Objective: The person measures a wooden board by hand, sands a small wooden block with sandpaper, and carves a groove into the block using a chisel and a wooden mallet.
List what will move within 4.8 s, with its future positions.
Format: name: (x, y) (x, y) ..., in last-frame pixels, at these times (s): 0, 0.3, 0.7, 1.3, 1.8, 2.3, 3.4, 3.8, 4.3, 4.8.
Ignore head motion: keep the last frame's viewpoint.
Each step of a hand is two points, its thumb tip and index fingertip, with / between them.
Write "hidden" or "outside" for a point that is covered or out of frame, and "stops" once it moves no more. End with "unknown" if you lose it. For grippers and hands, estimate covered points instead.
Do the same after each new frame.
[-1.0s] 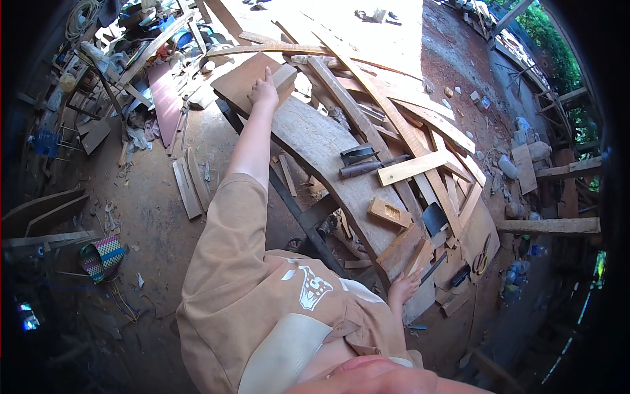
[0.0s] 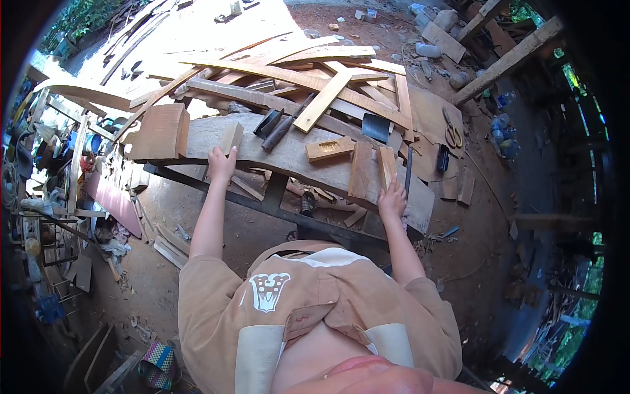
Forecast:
small grey-brown wooden block: (231, 139) (240, 146) stops
dark sandpaper sheet: (376, 127) (376, 127) (376, 127) (376, 127) (376, 124) (377, 119) (409, 233) (414, 239) (403, 223) (392, 206)
short pale yellow wooden board: (323, 99) (323, 99) (323, 99) (323, 99) (323, 99) (323, 99) (323, 99) (328, 97) (333, 92) (356, 145)
left hand: (234, 148)/(219, 149) (242, 158)/(226, 153) (243, 162)/(228, 152) (254, 180)/(242, 167) (281, 172)/(279, 168) (297, 181)/(296, 177) (384, 163)/(390, 150) (308, 124)/(306, 113) (328, 101)/(319, 99) (356, 115)/(348, 114)
right hand: (382, 191)/(397, 174) (382, 191)/(397, 174) (390, 196)/(405, 181) (373, 147)/(375, 141) (374, 136)/(378, 140) (370, 138)/(376, 135) (425, 238)/(430, 233) (431, 242)/(432, 238) (418, 224)/(429, 217) (407, 208)/(408, 198)

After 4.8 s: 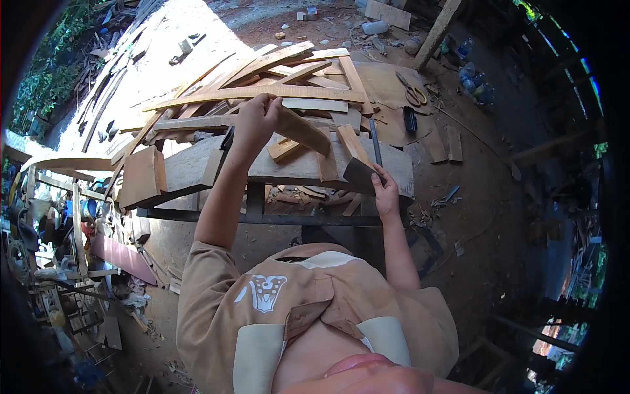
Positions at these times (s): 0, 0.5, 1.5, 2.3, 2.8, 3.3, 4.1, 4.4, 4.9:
dark sandpaper sheet: (360, 176) (333, 135) (332, 134) (332, 138) (329, 140) (322, 134) (318, 137) (323, 141) (323, 151)
short pale yellow wooden board: (298, 128) (316, 140) (319, 142) (319, 142) (314, 142) (305, 138) (307, 148) (313, 159) (282, 141)
left hand: (280, 100)/(276, 102) (304, 117)/(290, 126) (313, 124)/(301, 133) (315, 131)/(308, 135) (308, 133)/(299, 137) (298, 127)/(289, 134) (302, 137)/(293, 144) (310, 153)/(301, 153) (263, 120)/(244, 115)
right hand: (374, 173)/(374, 163) (343, 144)/(340, 135) (338, 140)/(333, 140) (335, 151)/(333, 151) (333, 153)/(331, 150) (324, 149)/(324, 146) (324, 154)/(323, 152) (328, 151)/(327, 150) (329, 163)/(330, 167)

